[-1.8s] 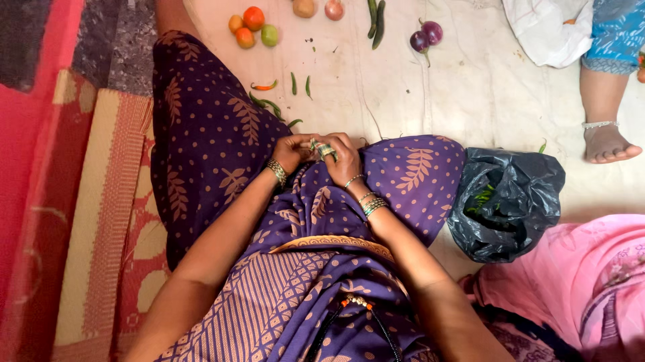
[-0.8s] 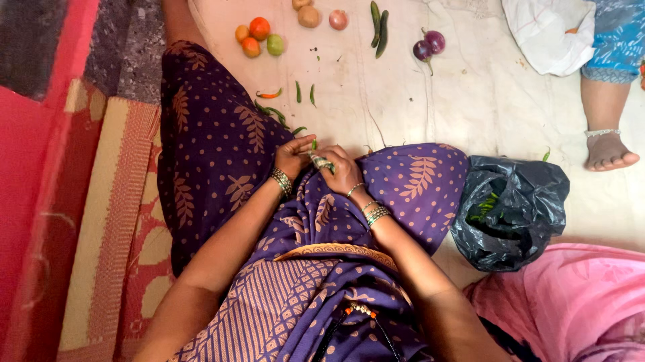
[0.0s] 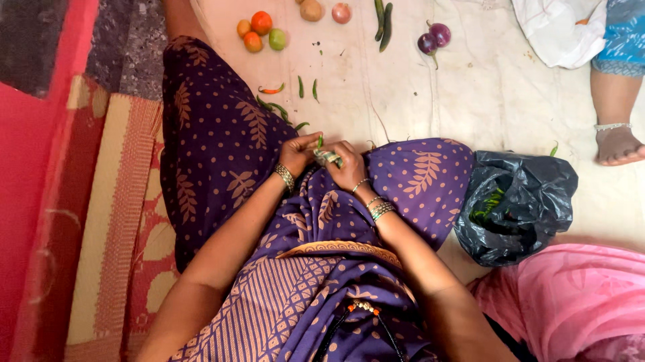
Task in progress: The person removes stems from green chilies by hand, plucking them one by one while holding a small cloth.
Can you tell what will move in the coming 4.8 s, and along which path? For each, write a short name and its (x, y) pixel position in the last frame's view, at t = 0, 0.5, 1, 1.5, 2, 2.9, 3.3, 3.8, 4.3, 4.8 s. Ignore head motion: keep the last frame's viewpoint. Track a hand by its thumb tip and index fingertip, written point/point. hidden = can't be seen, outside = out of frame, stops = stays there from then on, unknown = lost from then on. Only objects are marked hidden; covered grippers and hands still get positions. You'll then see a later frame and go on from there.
small checked cloth: (328, 158) (342, 149) (330, 156) stops
green chili: (319, 144) (331, 152) (322, 146) stops
left hand: (317, 150)/(322, 134) (324, 163)/(330, 148) (316, 152)/(324, 141) (320, 154)/(327, 144) (319, 154)/(327, 145) (320, 154)/(329, 146) (320, 155)/(328, 145) (319, 154)/(326, 140) (322, 159)/(329, 144) (322, 159)/(327, 139)
right hand: (330, 156)/(330, 147) (336, 148)/(342, 139) (322, 159)/(326, 150) (332, 151)/(336, 143) (333, 149)/(339, 142) (328, 154)/(333, 145) (331, 153)/(336, 143) (329, 155)/(333, 144) stops

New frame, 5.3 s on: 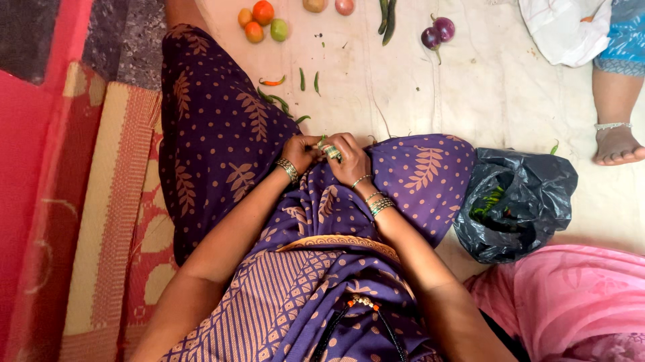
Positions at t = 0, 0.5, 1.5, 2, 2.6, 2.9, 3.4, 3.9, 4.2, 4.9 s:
green chili: (321, 142) (326, 141) (326, 142) (320, 139) (323, 142) (325, 144) (320, 149) (322, 152) (318, 150) (322, 159)
left hand: (321, 150)/(326, 141) (319, 149)/(328, 138) (322, 149)/(332, 140) (318, 145)/(325, 140) (322, 148)/(329, 141) (323, 150)/(329, 145) (318, 153)/(327, 148) (321, 156)/(328, 153) stops

